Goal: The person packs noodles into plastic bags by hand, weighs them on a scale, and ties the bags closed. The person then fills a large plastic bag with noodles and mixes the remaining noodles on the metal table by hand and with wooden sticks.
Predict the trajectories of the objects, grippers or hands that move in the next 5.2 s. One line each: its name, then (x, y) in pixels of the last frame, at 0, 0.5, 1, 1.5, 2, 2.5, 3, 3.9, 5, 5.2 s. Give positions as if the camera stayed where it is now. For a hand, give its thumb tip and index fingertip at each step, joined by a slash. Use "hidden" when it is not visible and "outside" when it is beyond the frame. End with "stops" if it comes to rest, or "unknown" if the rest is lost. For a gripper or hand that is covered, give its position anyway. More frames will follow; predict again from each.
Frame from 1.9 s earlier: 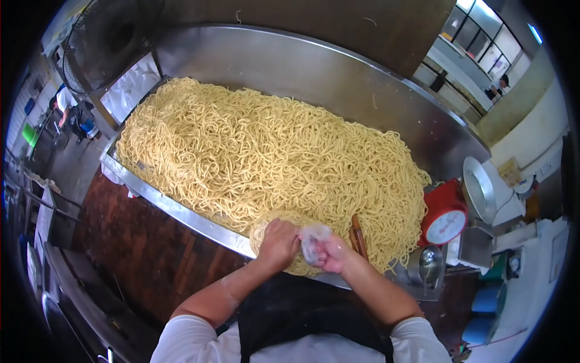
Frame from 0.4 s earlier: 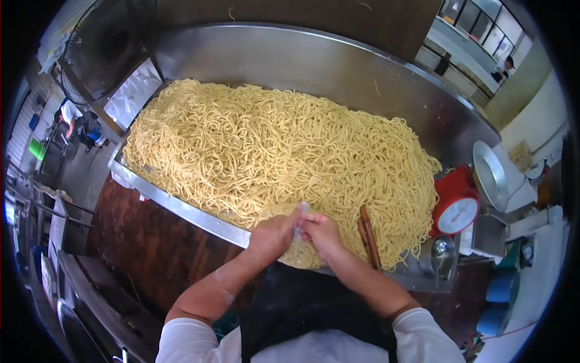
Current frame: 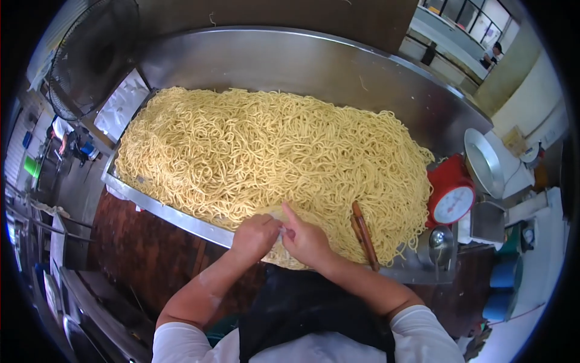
left hand: (276, 230)/(280, 222) (282, 231)/(281, 235) (285, 238)/(288, 235) (281, 226)/(281, 229) (289, 239)/(291, 227) (289, 229)/(286, 224) (293, 235)/(292, 225) (288, 232)/(293, 218) (288, 232)/(288, 223) (289, 232)/(289, 224)
right hand: (285, 231)/(286, 202) (291, 231)/(289, 223) (286, 233)/(290, 232) (287, 235)/(287, 239) (286, 243)/(286, 250) (303, 245)/(307, 234) (301, 228)/(300, 209) (307, 216)/(308, 231) (298, 230)/(304, 221) (299, 237)/(303, 229)

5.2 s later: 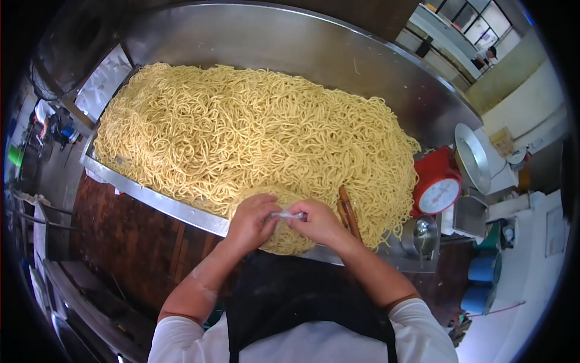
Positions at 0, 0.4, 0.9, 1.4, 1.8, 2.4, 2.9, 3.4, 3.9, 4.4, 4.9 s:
left hand: (276, 216)/(277, 207) (279, 217)/(279, 209) (277, 212)/(278, 211) (274, 209)/(276, 208) (279, 216)/(279, 196) (278, 213)/(282, 199) (275, 216)/(277, 206) (275, 212)/(260, 208) (265, 211)/(270, 205) (257, 210)/(261, 203) (266, 214)/(266, 218)
right hand: (287, 222)/(290, 213) (285, 216)/(285, 207) (282, 214)/(284, 211) (285, 209)/(283, 210) (283, 201)/(281, 206) (281, 226)/(284, 222) (306, 204)/(310, 191) (279, 244)/(280, 240) (281, 204)/(283, 202) (269, 211)/(266, 208) (271, 210)/(272, 205)

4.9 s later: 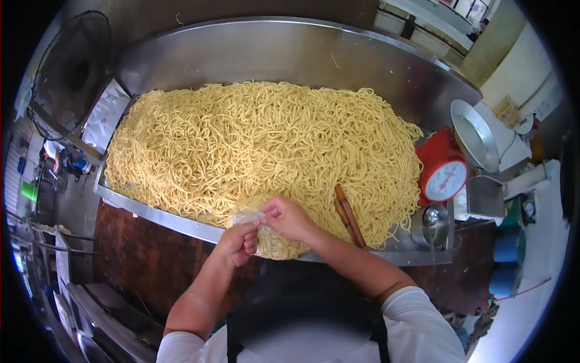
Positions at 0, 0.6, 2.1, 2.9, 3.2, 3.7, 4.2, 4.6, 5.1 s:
clear plastic bag of noodles: (274, 231) (270, 228) (269, 227) (258, 225) (266, 226) (274, 230) (265, 226) (301, 202) (410, 118)
left hand: (258, 221)/(258, 225) (262, 219)/(263, 223) (250, 225)/(246, 213) (210, 193)/(220, 192) (221, 200)/(228, 199) (244, 203)/(249, 198) (229, 212)/(233, 206) (229, 206)/(231, 202) (257, 237)/(255, 230)
right hand: (263, 217)/(264, 212) (266, 222)/(268, 217) (274, 246)/(275, 228) (257, 222)/(270, 219) (258, 219)/(271, 219) (263, 220)/(278, 220) (260, 217)/(275, 219) (330, 174)/(331, 191) (429, 94)/(426, 102)

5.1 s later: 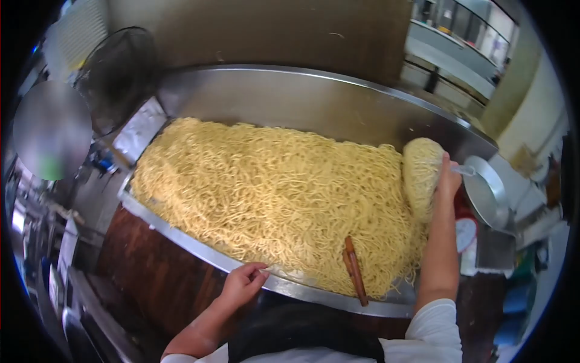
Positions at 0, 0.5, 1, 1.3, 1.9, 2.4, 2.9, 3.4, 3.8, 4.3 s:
clear plastic bag of noodles: (423, 177) (423, 180) (431, 189) stops
pile of yellow noodles: (279, 200) (279, 200) (279, 200) (266, 198) (231, 187) (212, 178) (264, 269) stops
left hand: (266, 274)/(265, 267) (233, 276)/(218, 262) (182, 195)/(175, 184) (190, 176)/(188, 176) (183, 192)/(180, 188) (180, 181)/(182, 178) (160, 185)/(162, 181) (157, 191)/(162, 184) (172, 197)/(178, 191) (196, 206)/(205, 199)
right hand: (444, 154)/(440, 161) (427, 170)/(431, 170) (246, 195)/(249, 181) (187, 196)/(189, 178) (210, 150)/(217, 147) (180, 149)/(189, 143) (224, 195)/(232, 193) (229, 242)/(248, 237) (230, 325)/(247, 328) unknown

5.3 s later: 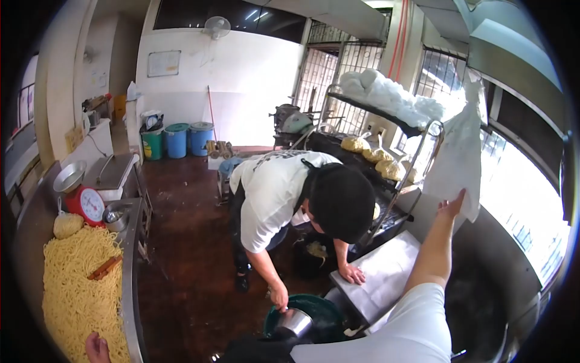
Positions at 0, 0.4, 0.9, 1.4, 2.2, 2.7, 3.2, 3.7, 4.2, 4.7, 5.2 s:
white plastic bags: (456, 159) (443, 146) (458, 151) (480, 167) (504, 164) (484, 164) (505, 189) (487, 171) (462, 215) (393, 350) hidden
left hand: (100, 340)/(96, 335) (117, 315)/(111, 302) (466, 254)/(447, 205) (481, 174)/(453, 165) (510, 175)/(498, 163) (433, 129)/(421, 122) (537, 163)/(519, 149) (478, 162)/(471, 153) (428, 173)/(426, 168) outside/(374, 343) unknown
right hand: (461, 187)/(456, 193) (453, 175)/(448, 176) (461, 172)/(451, 172) (475, 192)/(464, 190) (507, 163)/(492, 151) (528, 174)/(522, 159) (509, 162)/(494, 146) (507, 161)/(496, 156) (482, 237)/(481, 225) (402, 341)/(382, 325) unknown

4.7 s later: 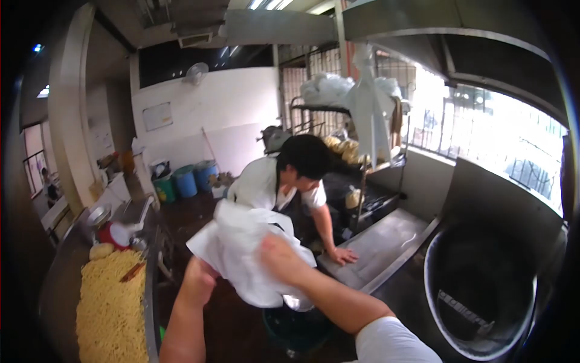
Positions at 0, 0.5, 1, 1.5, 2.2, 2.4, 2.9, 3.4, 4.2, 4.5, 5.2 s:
white plastic bags: (249, 250) outside hidden hidden hidden hidden outside outside hidden hidden hidden
right hand: (259, 246)/(250, 236) (139, 333)/(137, 313) unknown

